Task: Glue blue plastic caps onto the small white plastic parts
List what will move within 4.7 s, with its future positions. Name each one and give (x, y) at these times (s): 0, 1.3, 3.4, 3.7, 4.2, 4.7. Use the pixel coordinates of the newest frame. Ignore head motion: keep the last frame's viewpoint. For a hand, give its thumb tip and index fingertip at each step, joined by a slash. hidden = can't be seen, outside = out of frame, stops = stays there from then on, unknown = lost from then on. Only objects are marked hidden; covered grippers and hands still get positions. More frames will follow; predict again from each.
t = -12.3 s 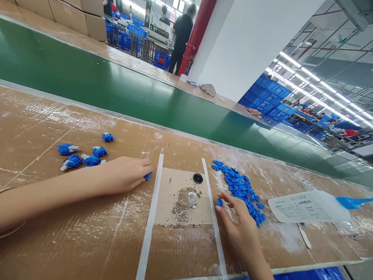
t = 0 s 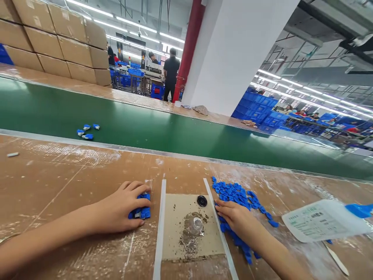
blue and white plastic part: hidden (156, 245) (83, 229) stops
blue and white plastic part: hidden hidden (136, 155) (149, 182) (159, 222) (159, 231)
blue plastic cap: hidden hidden (219, 231) (200, 227) (189, 231) (175, 227)
left hand: (140, 219)/(151, 211) (163, 257)/(171, 224) (141, 157)/(142, 157) (148, 186)/(156, 181) (164, 218)/(166, 205) (167, 233)/(166, 217)
right hand: (222, 210)/(212, 210) (177, 256)/(184, 225) (220, 234)/(216, 220) (203, 232)/(199, 213) (192, 242)/(200, 212) (177, 236)/(193, 211)

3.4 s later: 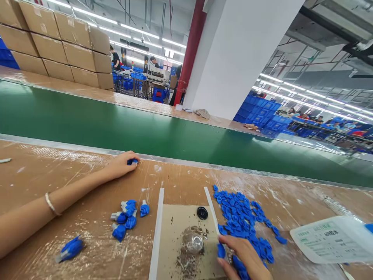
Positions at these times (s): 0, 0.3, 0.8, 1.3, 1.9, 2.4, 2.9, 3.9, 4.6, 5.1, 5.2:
bunch of blue and white plastic parts: (126, 218) (126, 218) (126, 218) (126, 218) hidden hidden (93, 203) (120, 263) hidden hidden hidden
blue and white plastic part: (133, 162) (143, 195) (148, 258) (146, 275) (144, 232) hidden hidden (63, 271) stops
blue plastic cap: (221, 250) (199, 246) (186, 256) (171, 250) hidden hidden hidden hidden hidden hidden hidden
blue plastic cap: hidden hidden hidden hidden hidden (223, 233) (225, 241) outside hidden hidden hidden
blue plastic cap: hidden hidden hidden hidden hidden hidden hidden (219, 249) (219, 249) (224, 240) (224, 239)
left hand: (138, 164)/(140, 163) (143, 198)/(152, 192) (157, 242)/(161, 224) (160, 263)/(161, 239) (151, 231)/(150, 219) unknown
right hand: (221, 255)/(217, 238) (203, 252)/(199, 230) (190, 270)/(200, 233) (172, 262)/(191, 231) (218, 239)/(212, 231) (230, 233)/(221, 229) (232, 242)/(224, 238) outside/(199, 258) outside (225, 241)/(222, 235) (225, 238)/(221, 236)

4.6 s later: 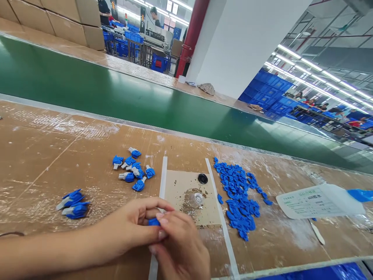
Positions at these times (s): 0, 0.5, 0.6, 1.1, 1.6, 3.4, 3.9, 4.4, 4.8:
blue plastic cap: (220, 199) (219, 198) (220, 197) (214, 199) (206, 202) hidden hidden hidden hidden
blue and white plastic part: (150, 172) (150, 172) (150, 172) (150, 172) (150, 172) (150, 172) (156, 180) (165, 190) (166, 214)
blue plastic cap: hidden hidden hidden hidden hidden hidden hidden (211, 206) (200, 203)
left hand: (170, 235)/(175, 214) (105, 208)/(113, 217) (106, 206)/(110, 213) (125, 188)/(140, 192) (138, 191)/(144, 195) (137, 208)/(146, 211) (147, 177)/(154, 177) (163, 197)/(172, 189) (167, 223)/(175, 214)
right hand: (156, 246)/(162, 225) (220, 199)/(216, 195) (220, 197)/(216, 196) (223, 204)/(215, 199) (211, 206)/(205, 193) (228, 216)/(225, 214) (226, 216)/(223, 214) (214, 210)/(213, 196) (202, 208)/(198, 195)

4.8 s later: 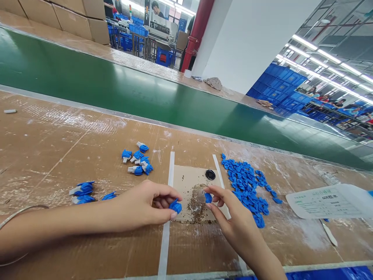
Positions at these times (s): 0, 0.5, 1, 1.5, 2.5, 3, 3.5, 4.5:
blue and white plastic part: (175, 207) (179, 216) (169, 210) hidden hidden hidden hidden hidden
blue plastic cap: (208, 198) (190, 214) hidden hidden hidden hidden hidden hidden
blue and white plastic part: (147, 168) (147, 168) (147, 168) (154, 175) (168, 189) (181, 217) (172, 211) (124, 200)
blue plastic cap: hidden hidden hidden hidden (209, 196) (197, 215) hidden hidden
left hand: (176, 215)/(184, 207) (186, 220)/(188, 212) (179, 220)/(180, 211) (120, 196)/(125, 197) (167, 193)/(174, 191) (183, 222)/(180, 210) (182, 223)/(178, 209) (135, 172)/(134, 172)
right hand: (210, 202)/(206, 189) (194, 221)/(200, 202) (176, 226)/(179, 207) (237, 197)/(229, 196) (213, 200)/(208, 185) (202, 224)/(203, 198) (173, 226)/(178, 210) (241, 211)/(236, 207)

